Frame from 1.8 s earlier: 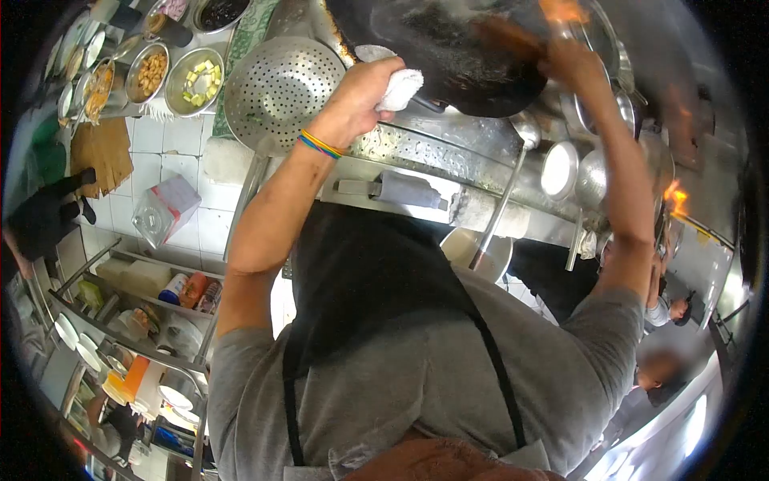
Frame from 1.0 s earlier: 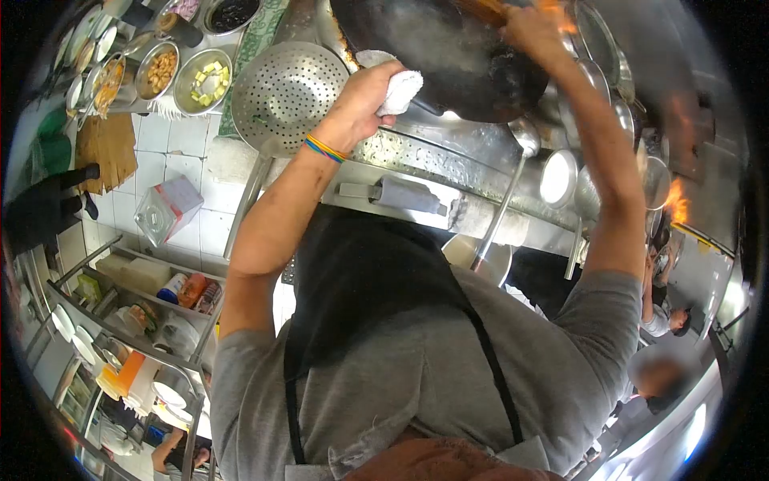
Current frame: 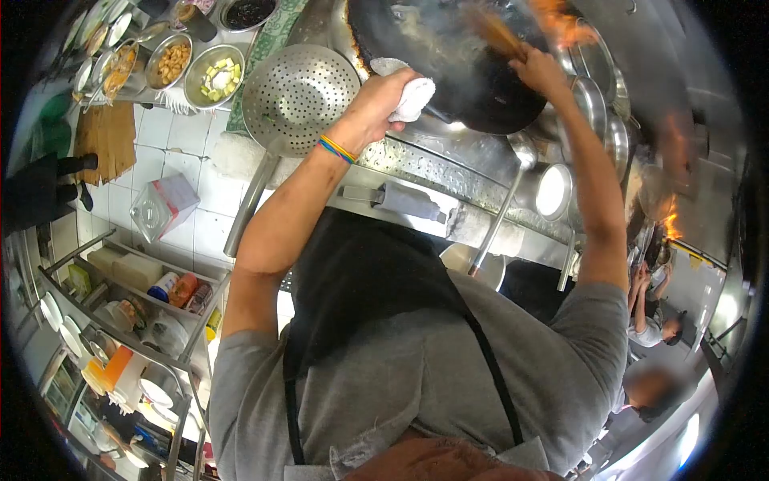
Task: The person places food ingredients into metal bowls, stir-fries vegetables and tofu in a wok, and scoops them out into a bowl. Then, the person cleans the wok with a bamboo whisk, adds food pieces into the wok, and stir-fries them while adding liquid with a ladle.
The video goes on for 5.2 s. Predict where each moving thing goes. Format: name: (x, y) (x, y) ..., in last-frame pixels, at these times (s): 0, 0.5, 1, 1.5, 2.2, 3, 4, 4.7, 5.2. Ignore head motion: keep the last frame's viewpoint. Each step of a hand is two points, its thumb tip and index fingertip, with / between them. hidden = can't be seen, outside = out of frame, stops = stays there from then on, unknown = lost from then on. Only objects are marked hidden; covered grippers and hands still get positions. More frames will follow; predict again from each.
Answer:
large black wok: (449, 53) (457, 35) stops
white cloth: (408, 93) (340, 179) (339, 174) (338, 173) (231, 259) hidden (336, 174) (322, 188) (262, 205)
bamboo whisk: (500, 35) (484, 20) (515, 38) (470, 54) (461, 57) outside (469, 70) outside (443, 2)
left hand: (417, 73)/(424, 89) (350, 176)/(337, 152) (339, 190)/(336, 166) (345, 192)/(333, 165) outside (467, 139)/(452, 131) (354, 192)/(323, 157) (321, 184)/(318, 166) (227, 197)/(277, 165)
right hand: (508, 63)/(516, 49) (493, 51)/(504, 37) (529, 75)/(531, 59) (507, 80)/(513, 67) (491, 94)/(498, 66) (439, 29)/(453, 19) (497, 99)/(498, 78) (446, 26)/(461, 12) (442, 33)/(454, 31)

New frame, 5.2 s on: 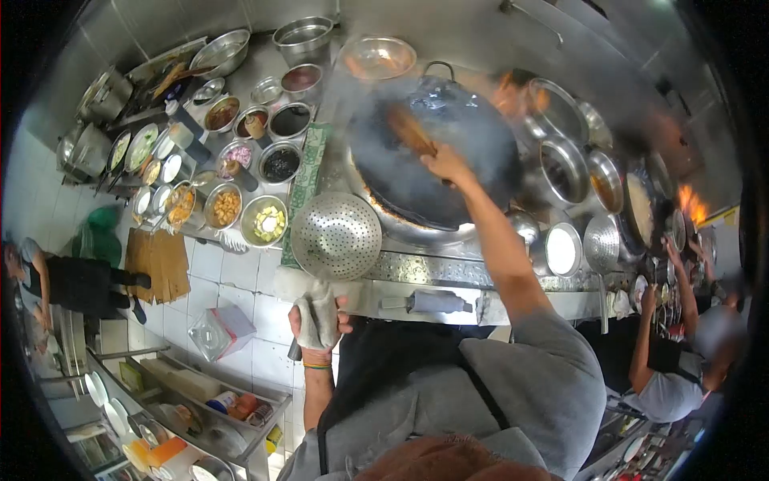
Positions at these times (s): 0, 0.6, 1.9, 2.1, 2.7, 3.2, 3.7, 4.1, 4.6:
large black wok: (434, 153) (434, 153) (434, 159) (429, 167) (442, 177) (443, 197) (433, 188) (419, 160) (420, 157)
white cloth: (317, 317) (393, 302) (404, 210) (393, 226) (382, 216) (382, 232) (374, 242) (412, 223) (414, 214)
bamboo whisk: (413, 135) (395, 164) (493, 202) (517, 228) (536, 237) (512, 209) (528, 205) (500, 121) (499, 115)
left hand: (291, 307)/(325, 283) (390, 291)/(420, 281) (418, 204)/(421, 206) (412, 221)/(413, 226) (423, 234)/(423, 238) (433, 249)/(429, 241) (404, 246)/(407, 249) (420, 217)/(423, 221) (422, 208)/(425, 216)
right hand: (420, 161)/(429, 154) (425, 190)/(427, 176) (495, 251)/(513, 229) (515, 273)/(536, 255) (539, 270)/(553, 253) (519, 239)/(530, 222) (535, 227)/(540, 211) (479, 135)/(491, 130) (482, 148)/(496, 132)

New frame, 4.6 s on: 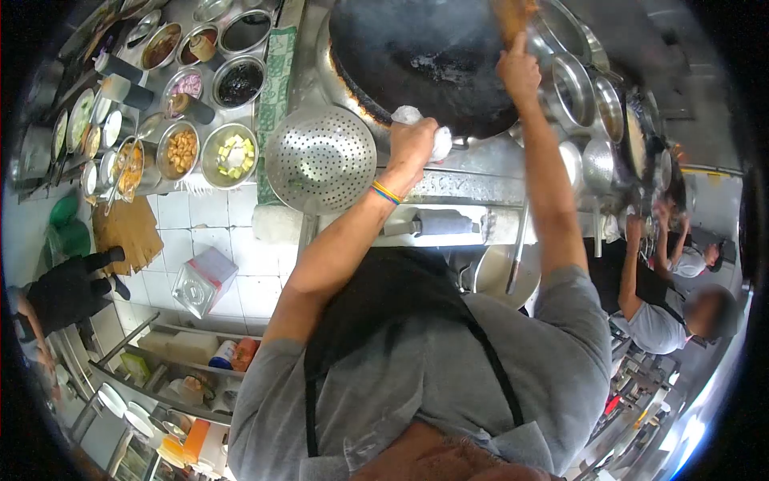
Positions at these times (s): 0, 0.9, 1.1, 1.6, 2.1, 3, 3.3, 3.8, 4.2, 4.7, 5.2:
large black wok: (427, 60) (430, 57) (432, 55) (427, 55) (429, 54) (444, 66) (441, 52) stops
white cloth: (424, 129) (424, 127) (424, 127) (424, 128) (424, 128) (418, 152) (422, 126) (373, 226) (376, 226) (374, 233) (374, 233)
bamboo whisk: (512, 22) (525, 31) (452, 35) (471, 31) (496, 34) (503, 174) (508, 180) stops
long-handled metal ladle: (523, 216) (523, 216) (523, 216) (523, 216) (523, 216) (523, 216) (542, 211) (534, 229) (538, 213) (575, 220) (655, 187)
left hand: (434, 122)/(440, 132) (433, 123)/(434, 133) (432, 125)/(431, 133) (432, 122)/(432, 131) (430, 123)/(432, 133) (424, 133)/(428, 138) (425, 107)/(432, 115) (381, 243)/(371, 217) (383, 239)/(371, 204) (455, 305)/(452, 297) (459, 234)/(459, 237)
right hand: (495, 55)/(512, 40) (514, 72)/(522, 63) (463, 64)/(473, 53) (476, 63)/(487, 48) (491, 71)/(508, 59) (509, 219)/(522, 205) (525, 257)/(539, 245) (527, 301)/(533, 293) (510, 266)/(523, 256) (528, 275)/(524, 279) (630, 217)/(633, 208)

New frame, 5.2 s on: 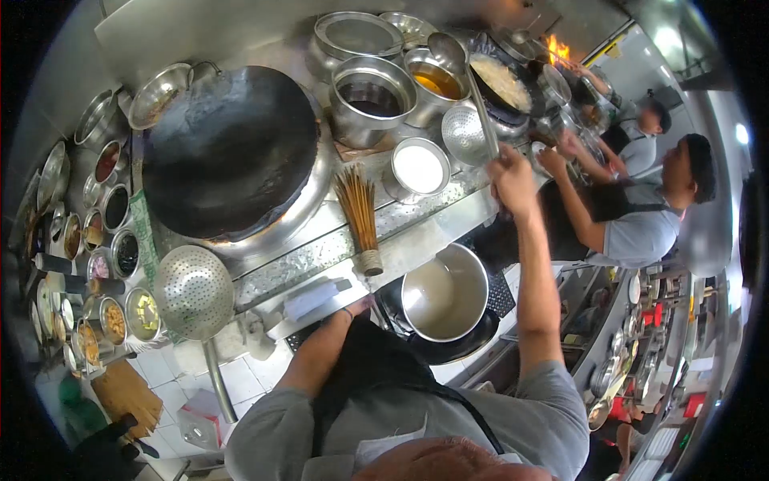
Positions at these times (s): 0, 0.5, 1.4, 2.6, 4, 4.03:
long-handled metal ladle: (481, 111) (487, 111) (285, 165) (396, 239) stops
metal bowl of pale food pieces: hidden hidden hidden (581, 428) (523, 418) (523, 417)
left hand: (368, 288)/(370, 290) (385, 276)/(384, 279) (330, 349)/(333, 335) outside/(418, 478) (518, 423)/(519, 415) (517, 422)/(520, 413)
right hand: (490, 165)/(491, 152) (506, 152)/(502, 136) (344, 257)/(347, 236) (498, 409)/(501, 404) (509, 439)/(515, 439) (509, 439)/(516, 438)

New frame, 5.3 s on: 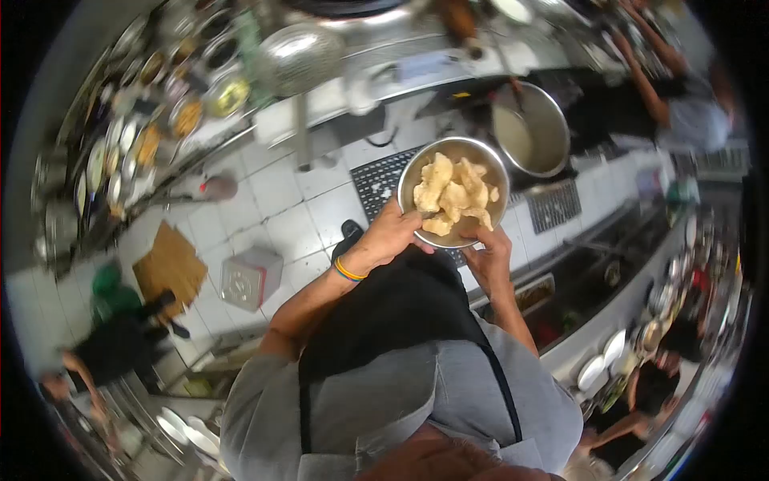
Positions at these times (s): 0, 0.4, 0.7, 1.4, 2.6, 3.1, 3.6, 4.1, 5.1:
metal bowl of pale food pieces: (453, 192) (284, 176) (234, 181) (198, 185) (188, 156) (186, 150) (186, 149) (173, 177) (139, 241)
metal seasoning spoon: hidden hidden hidden (125, 186) (125, 186) (125, 186) (125, 186) (125, 186) (107, 148)
left hand: (424, 216)/(434, 191) (275, 223)/(277, 198) (243, 212)/(246, 196) (199, 210)/(203, 203) (180, 181)/(187, 172) (184, 172)/(189, 163) (187, 171)/(194, 161) (174, 197)/(181, 189) (141, 257)/(146, 252)
right hand: (460, 241)/(467, 232) (335, 215)/(315, 200) (301, 129)/(297, 126) (183, 114)/(182, 107) (240, 96)/(235, 85) (211, 93)/(214, 89) (245, 99)/(243, 100) (134, 142)/(136, 137) (103, 154)/(106, 152)

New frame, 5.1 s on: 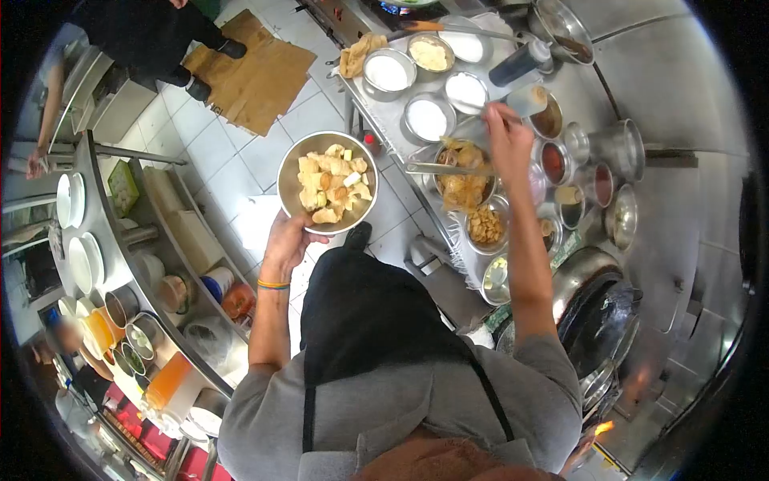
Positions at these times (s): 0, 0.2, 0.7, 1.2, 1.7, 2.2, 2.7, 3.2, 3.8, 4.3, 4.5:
metal bowl of pale food pieces: (327, 183) (332, 158) (351, 103) (344, 107) (354, 93) (387, 77) (363, 85) (395, 84) (394, 93) (353, 108) (347, 115)
metal seasoning spoon: (490, 111) (419, 65) (465, 64) (446, 58) (469, 72) (468, 63) (468, 71) (498, 103) (518, 99) (460, 114) (476, 115)
left hand: (310, 217)/(314, 202) (316, 193)/(320, 179) (336, 133)/(338, 123) (330, 141)/(334, 129) (339, 127)/(341, 112) (369, 104)/(373, 94) (349, 112)/(352, 102) (378, 112)/(379, 95) (375, 117)/(377, 106) (342, 142)/(339, 121) (335, 149)/(333, 130)
right hand: (487, 113)/(484, 110) (429, 68)/(427, 66) (486, 60)/(472, 59) (457, 60)/(454, 59) (484, 69)/(478, 66) (485, 66)/(479, 65) (489, 71)/(482, 69) (507, 101)/(506, 101) (542, 108)/(532, 104) (473, 112)/(468, 112) (497, 114)/(490, 115)

